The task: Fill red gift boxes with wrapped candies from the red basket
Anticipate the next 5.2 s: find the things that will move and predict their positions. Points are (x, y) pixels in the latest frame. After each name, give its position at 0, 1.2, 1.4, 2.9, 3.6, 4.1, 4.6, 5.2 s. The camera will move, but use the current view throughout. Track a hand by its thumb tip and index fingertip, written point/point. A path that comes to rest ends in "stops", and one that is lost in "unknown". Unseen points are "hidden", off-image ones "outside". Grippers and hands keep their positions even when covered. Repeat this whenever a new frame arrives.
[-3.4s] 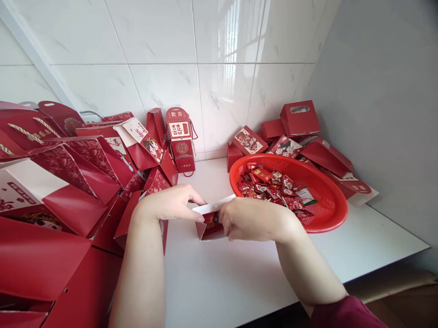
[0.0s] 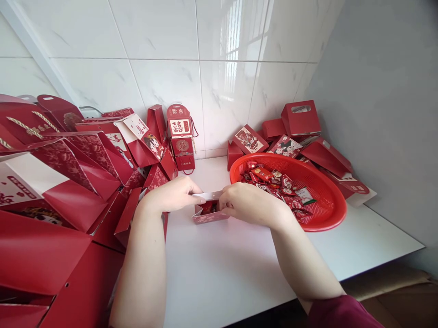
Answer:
red floral gift box with Chinese characters: (209, 210) (213, 213) (211, 213) (121, 150) (127, 155) stops
left hand: (206, 201)/(197, 209) (207, 201)/(204, 202) unknown
right hand: (229, 207)/(229, 216) (227, 193)/(224, 196) (216, 193)/(222, 201) (253, 163)/(243, 164) (251, 167)/(242, 170) (252, 169)/(244, 172) (278, 158)/(273, 161) (363, 165)/(358, 166)

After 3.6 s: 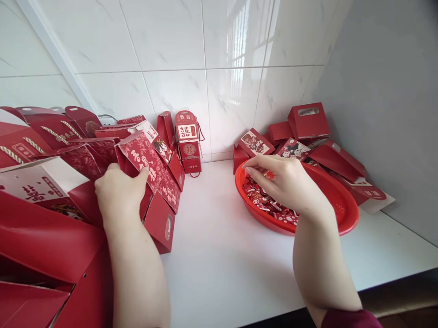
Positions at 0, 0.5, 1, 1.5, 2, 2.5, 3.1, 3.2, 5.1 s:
left hand: (148, 169)/(129, 173) (153, 168)/(131, 176) (152, 169)/(117, 159) (221, 194)/(216, 194) (228, 196)/(221, 187) (228, 195)/(222, 187) (228, 193)/(223, 184) (229, 192)/(223, 184) (226, 198)/(223, 190)
right hand: (254, 170)/(246, 173) (256, 171)/(248, 175) (281, 161)/(277, 164) (376, 169)/(371, 169) unknown

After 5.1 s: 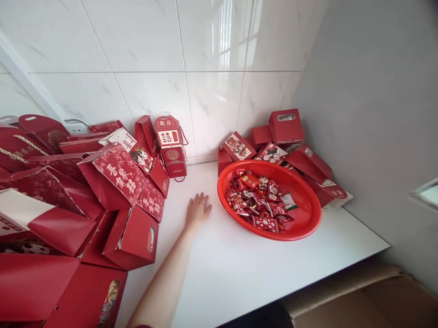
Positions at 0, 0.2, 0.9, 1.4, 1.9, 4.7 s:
plain red gift box with oval window: (309, 163) (309, 163) (311, 161) (311, 154) (217, 238) (194, 249)

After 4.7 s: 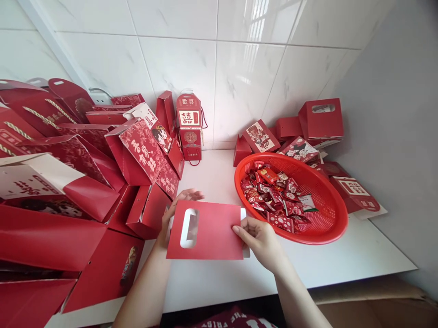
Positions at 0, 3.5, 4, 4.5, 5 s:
plain red gift box with oval window: (207, 231) (231, 229) (240, 234) (223, 211) (219, 208)
left hand: (181, 201)/(195, 193) (200, 217)/(215, 195) (221, 233)/(223, 200) (195, 198)/(205, 192) (193, 204)/(200, 198)

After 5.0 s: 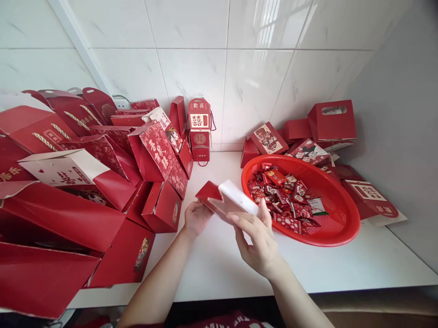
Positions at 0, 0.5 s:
plain red gift box with oval window: (226, 204) (221, 214)
left hand: (201, 200)/(208, 195) (188, 193)/(195, 183)
right hand: (240, 227)/(232, 216) (232, 202)/(218, 198)

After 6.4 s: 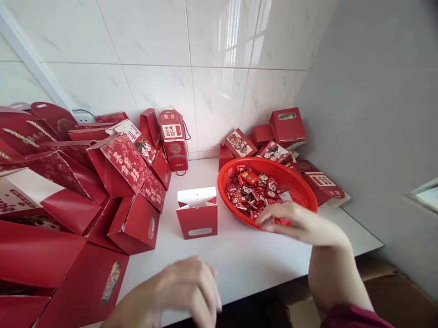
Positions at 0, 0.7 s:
right hand: (268, 230)/(259, 228) (262, 191)/(255, 179)

